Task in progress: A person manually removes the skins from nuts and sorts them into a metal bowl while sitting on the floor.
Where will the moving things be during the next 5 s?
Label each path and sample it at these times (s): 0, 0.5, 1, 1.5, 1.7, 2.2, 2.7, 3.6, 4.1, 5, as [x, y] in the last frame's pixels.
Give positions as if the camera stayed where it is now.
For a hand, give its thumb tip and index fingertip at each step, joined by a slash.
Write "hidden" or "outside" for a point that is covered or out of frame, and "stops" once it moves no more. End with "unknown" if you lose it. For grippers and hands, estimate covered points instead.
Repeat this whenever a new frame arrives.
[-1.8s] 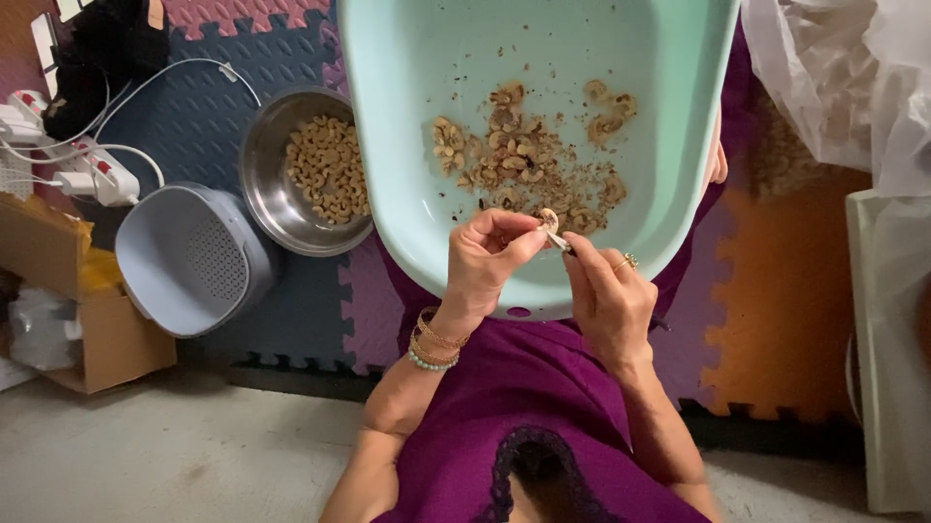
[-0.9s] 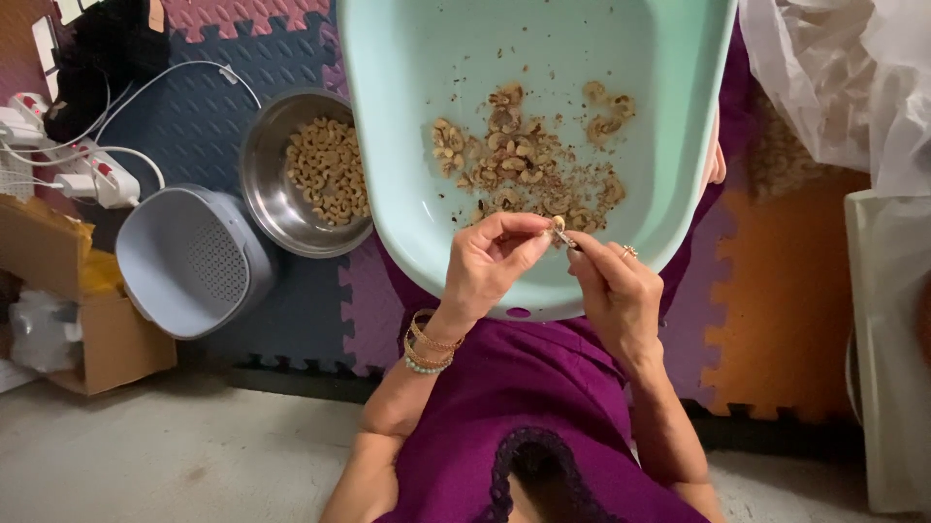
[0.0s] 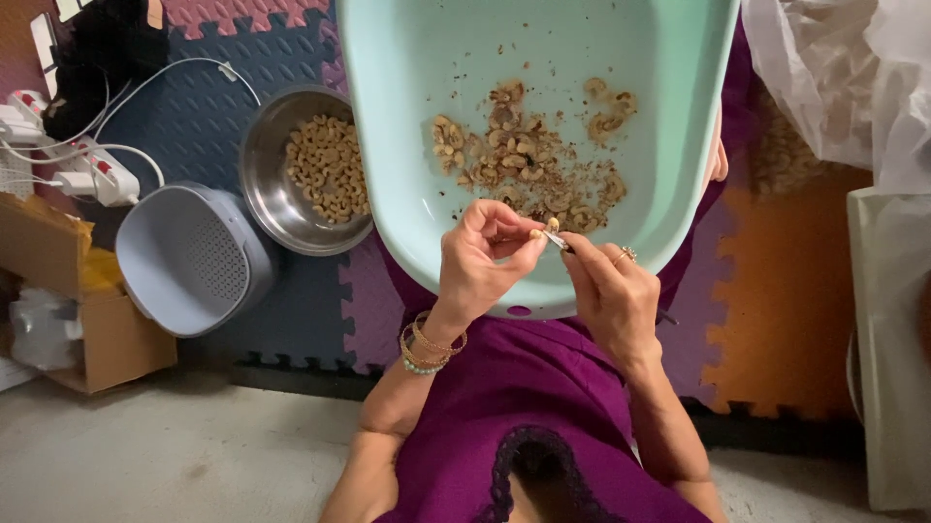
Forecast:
small black-handled knife: [569, 250] [585, 239] [596, 233] [569, 252] [569, 252] [569, 252] [575, 241] [573, 248] [586, 243] [568, 246]
left hand: [543, 242]/[521, 223] [535, 242]/[515, 219] [548, 247]/[550, 220] [541, 234]/[533, 212] [541, 235]/[533, 215] stops
right hand: [573, 253]/[563, 240] [590, 241]/[578, 225] [574, 239]/[567, 233] [571, 258]/[561, 234] [570, 257]/[560, 236] [572, 252]/[564, 233] [578, 244]/[573, 225] [580, 250]/[562, 248] [594, 250]/[573, 239] [573, 251]/[565, 233]

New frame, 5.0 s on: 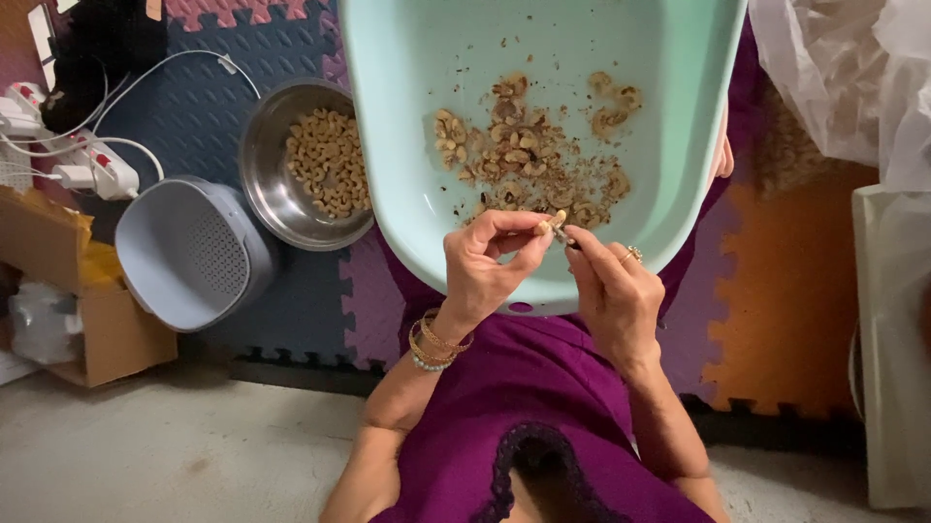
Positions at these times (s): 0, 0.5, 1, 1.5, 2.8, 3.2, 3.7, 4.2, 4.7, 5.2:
small black-handled knife: [572, 244] [572, 242] [575, 244] [570, 244] [578, 244] [600, 257] [600, 260] [601, 260] [611, 255] [606, 245]
pale whole cashew: [554, 221] [553, 220] [551, 223] [546, 227] [550, 243] [563, 240] [554, 253] [563, 244] stops
left hand: [554, 237]/[541, 217] [548, 237]/[537, 220] [547, 238]/[537, 219] [546, 244]/[533, 225] [553, 257]/[545, 239] [558, 248]/[556, 234] [557, 270]/[558, 239] [559, 262]/[564, 233] [561, 270]/[569, 233] [572, 259]/[576, 222]
right hand: [577, 249]/[569, 231] [574, 242]/[571, 226] [576, 244]/[571, 230] [575, 242]/[569, 229] [586, 243]/[576, 228] [571, 250]/[571, 238] [568, 263]/[571, 238] [568, 257]/[573, 250] [573, 247]/[579, 237] [577, 248]/[580, 242]

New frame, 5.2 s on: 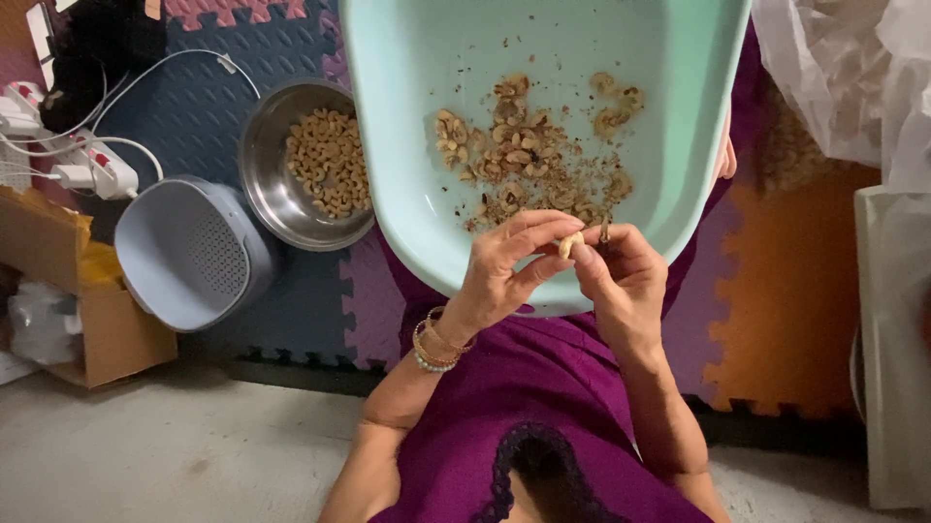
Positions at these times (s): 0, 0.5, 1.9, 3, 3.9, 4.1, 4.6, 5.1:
small black-handled knife: [605, 244] [602, 253] [569, 245] [579, 248] [597, 263] [601, 261] [577, 271] [576, 269]
pale whole cashew: [569, 243] [561, 229] [558, 223] [552, 231] [560, 248] [552, 259] [552, 252] [550, 248]
left hand: [571, 259]/[575, 221] [552, 236]/[561, 215] [548, 234]/[546, 217] [557, 241]/[562, 214] [559, 268]/[561, 231] [551, 271]/[560, 239] [547, 273]/[556, 234] [545, 267]/[554, 232]
right hand: [576, 247]/[579, 242] [566, 240]/[577, 234] [569, 246]/[566, 221] [572, 248]/[564, 226] [560, 251]/[567, 240] [560, 250]/[565, 245] [577, 273]/[562, 257] [576, 274]/[568, 257]

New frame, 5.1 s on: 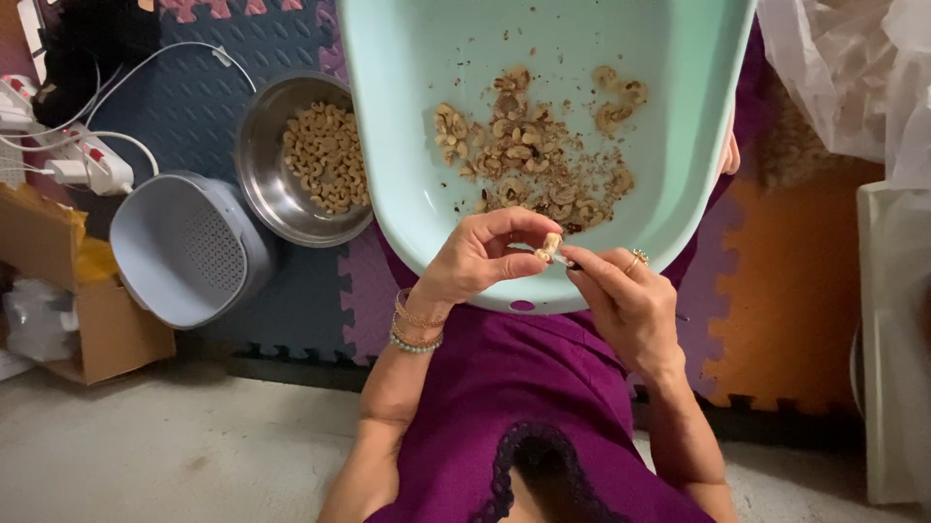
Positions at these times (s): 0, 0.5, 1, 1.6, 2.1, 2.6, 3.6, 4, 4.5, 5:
small black-handled knife: [576, 267] [576, 262] [574, 265] [574, 261] [573, 262] [576, 257] [574, 247] [598, 248] [600, 251] [602, 260]
left hand: [545, 265]/[554, 229] [546, 269]/[555, 236] [542, 265]/[552, 234] [543, 268]/[549, 234] [539, 260]/[548, 233] [542, 254]/[547, 219] [543, 248]/[539, 219] [541, 249]/[549, 223] [552, 256]/[557, 229] [544, 262]/[560, 223]
right hand: [576, 272]/[569, 254] [582, 264]/[570, 249] [581, 268]/[569, 254] [584, 260]/[569, 248] [581, 265]/[571, 252] [580, 259]/[569, 245] [583, 247]/[573, 234] [588, 247]/[582, 230] [569, 254]/[572, 248] [561, 264]/[571, 244]

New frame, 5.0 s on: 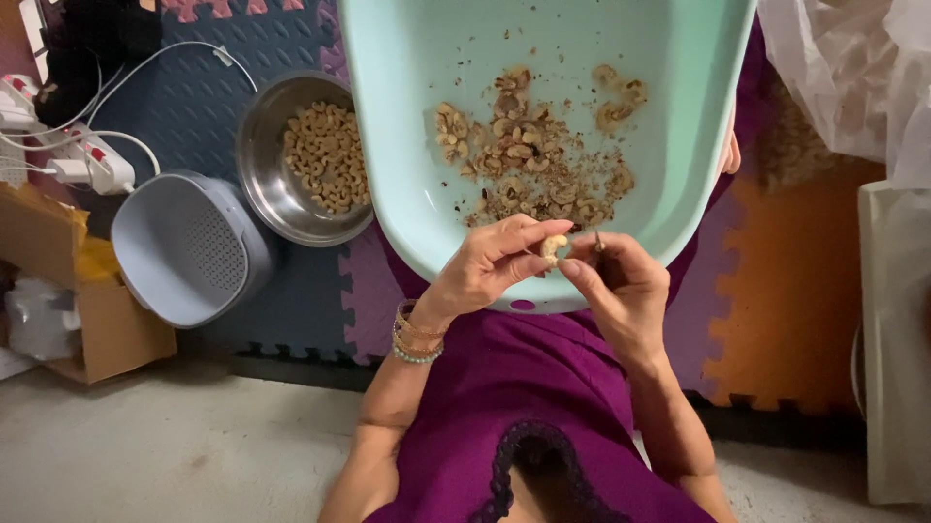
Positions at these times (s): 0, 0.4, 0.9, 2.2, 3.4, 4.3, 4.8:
small black-handled knife: [604, 259] [576, 266] [577, 260] [616, 251] [611, 249] [618, 245] [592, 257]
pale whole cashew: [551, 247] [547, 243] [554, 243] [546, 236] [572, 236] stops
left hand: [545, 261]/[562, 222] [538, 254]/[561, 218] [555, 265]/[567, 221] [544, 251]/[559, 226] [556, 239]/[566, 225] [561, 243]/[569, 230] [548, 234]/[562, 220]
right hand: [562, 263]/[573, 243] [573, 270]/[567, 255] [572, 261]/[570, 246] [601, 250]/[592, 238] [584, 240]/[579, 242] [572, 243]/[583, 224] [589, 264]/[580, 249]

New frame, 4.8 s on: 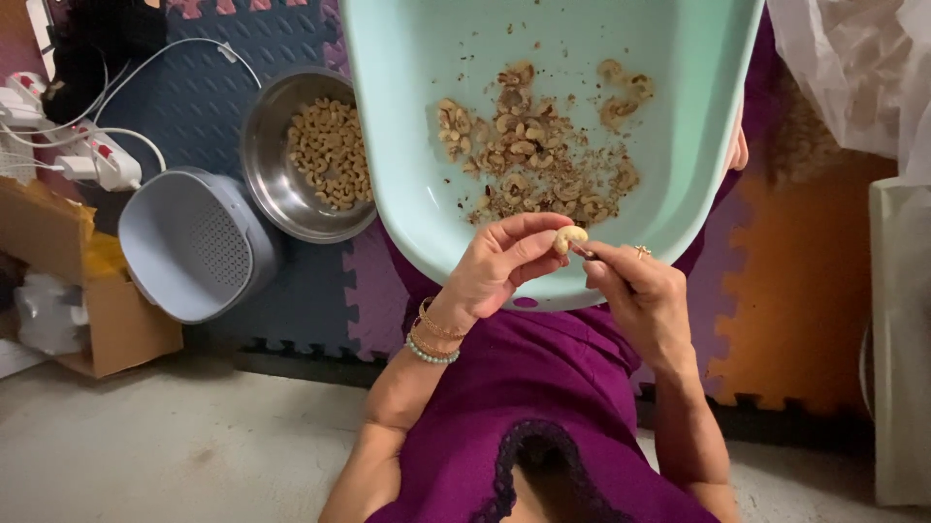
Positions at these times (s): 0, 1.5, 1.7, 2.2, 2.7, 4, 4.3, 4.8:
small black-handled knife: [594, 257] [585, 252] [612, 242] [618, 240] [613, 237] [629, 230] [628, 220] [593, 234]
pale whole cashew: [569, 237] [565, 233] [484, 208] hidden hidden hidden hidden hidden
left hand: [548, 234]/[563, 219] [547, 232]/[558, 211] [465, 216]/[470, 194] [430, 154]/[435, 131] [504, 122]/[520, 101] [538, 157]/[552, 155] [540, 176]/[552, 171] [546, 212]/[557, 186]
right hand: [590, 264]/[581, 249] [587, 251]/[585, 231] [606, 242]/[606, 222] [607, 236]/[610, 215] [598, 235]/[601, 216] [605, 229]/[605, 207] [605, 214]/[609, 195] [594, 240]/[579, 227]

